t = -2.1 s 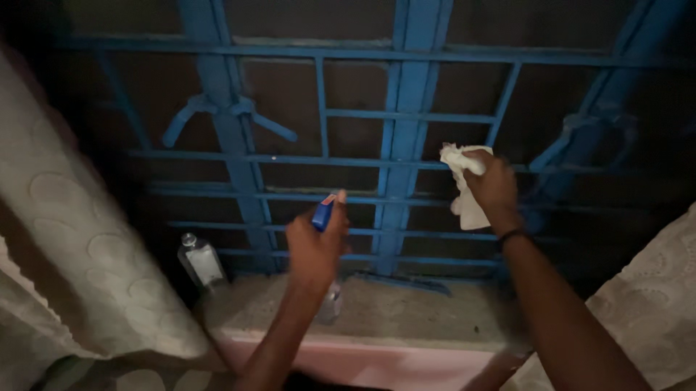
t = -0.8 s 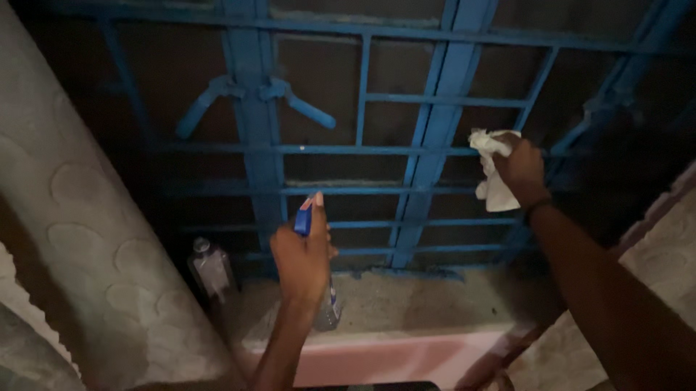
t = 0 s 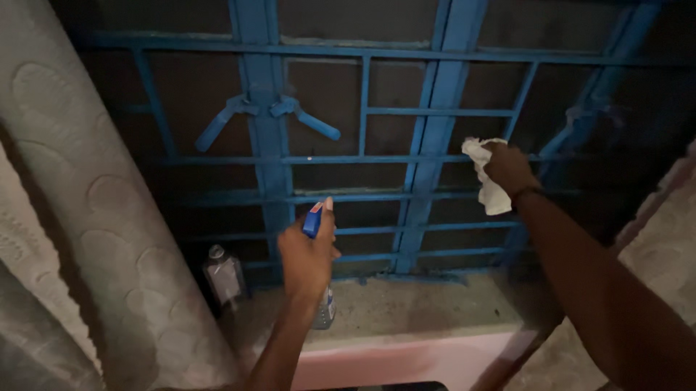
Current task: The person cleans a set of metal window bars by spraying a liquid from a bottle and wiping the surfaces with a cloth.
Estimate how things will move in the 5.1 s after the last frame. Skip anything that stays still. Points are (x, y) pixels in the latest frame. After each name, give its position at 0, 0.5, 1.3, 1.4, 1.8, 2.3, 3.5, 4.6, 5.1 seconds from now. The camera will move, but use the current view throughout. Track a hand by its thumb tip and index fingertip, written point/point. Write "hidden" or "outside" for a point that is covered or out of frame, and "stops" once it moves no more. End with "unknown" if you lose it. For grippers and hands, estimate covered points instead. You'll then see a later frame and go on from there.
clear spray bottle with blue nozzle: (320, 267) (324, 254) (314, 265) (310, 269) (297, 265) (232, 256) (239, 276) (269, 297) (275, 300)
white cloth: (487, 174) (496, 174) (498, 179) (496, 181) (496, 185) (508, 189) (387, 263) (350, 204) (361, 202)
left hand: (330, 205)/(335, 233) (319, 198)/(325, 216) (314, 213)/(323, 228) (311, 214)/(322, 230) (284, 215)/(301, 232) (229, 187)/(249, 216) (247, 209)/(259, 243) (283, 259)/(290, 267) (287, 262)/(293, 266)
right hand: (487, 163)/(483, 146) (493, 163)/(490, 146) (499, 168)/(498, 153) (500, 171)/(498, 155) (498, 178)/(498, 159) (510, 180)/(513, 164) (394, 247)/(406, 227) (361, 197)/(375, 190) (363, 202)/(370, 185)

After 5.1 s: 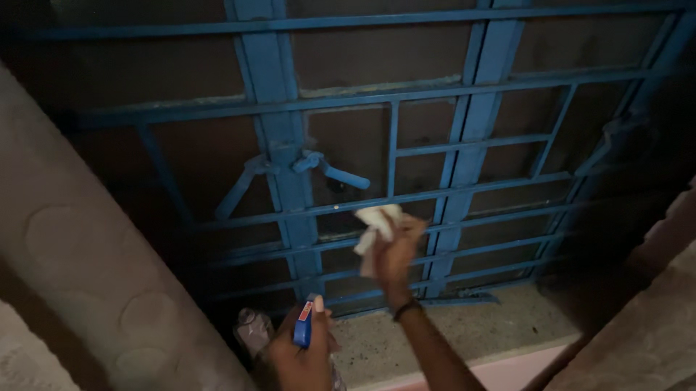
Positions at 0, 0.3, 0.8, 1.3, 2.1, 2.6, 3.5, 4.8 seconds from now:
clear spray bottle with blue nozzle: (313, 346) (320, 350) (319, 357) (327, 357) (321, 364) (310, 351) (320, 343) (311, 347)
white cloth: (376, 230) (406, 237) (323, 248) (405, 233) (335, 251) (355, 213) (331, 211) (325, 234)
left hand: (320, 305)/(325, 307) (326, 303)/(335, 315) (322, 307)/(331, 313) (330, 306)/(340, 318) (322, 310)/(332, 320) (319, 316)/(327, 322) (332, 311)/(337, 322) (317, 307)/(324, 314)
right hand: (379, 230)/(383, 212) (416, 225)/(430, 213) (317, 256)/(323, 223) (408, 225)/(422, 204) (337, 241)/(336, 222) (366, 206)/(378, 188) (333, 203)/(343, 189) (322, 232)/(316, 206)

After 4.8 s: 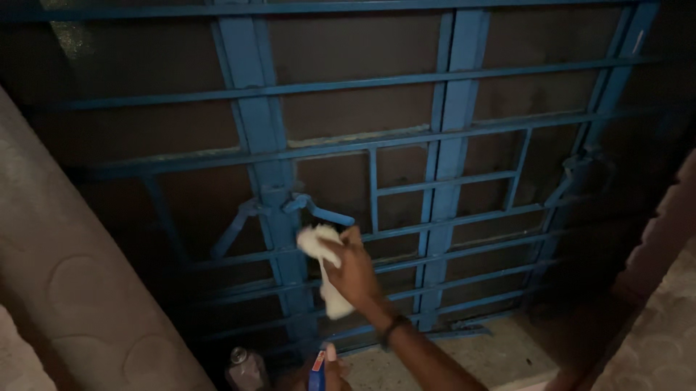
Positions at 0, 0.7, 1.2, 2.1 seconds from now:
clear spray bottle with blue nozzle: (319, 374) (335, 369) (337, 284) outside
white cloth: (327, 263) (398, 181) (419, 147) (440, 22)
left hand: (323, 334)/(330, 341) (338, 323)/(345, 330) (337, 249)/(345, 258) outside
right hand: (325, 261)/(318, 237) (400, 186)/(398, 162) (421, 140)/(412, 119) (437, 21)/outside

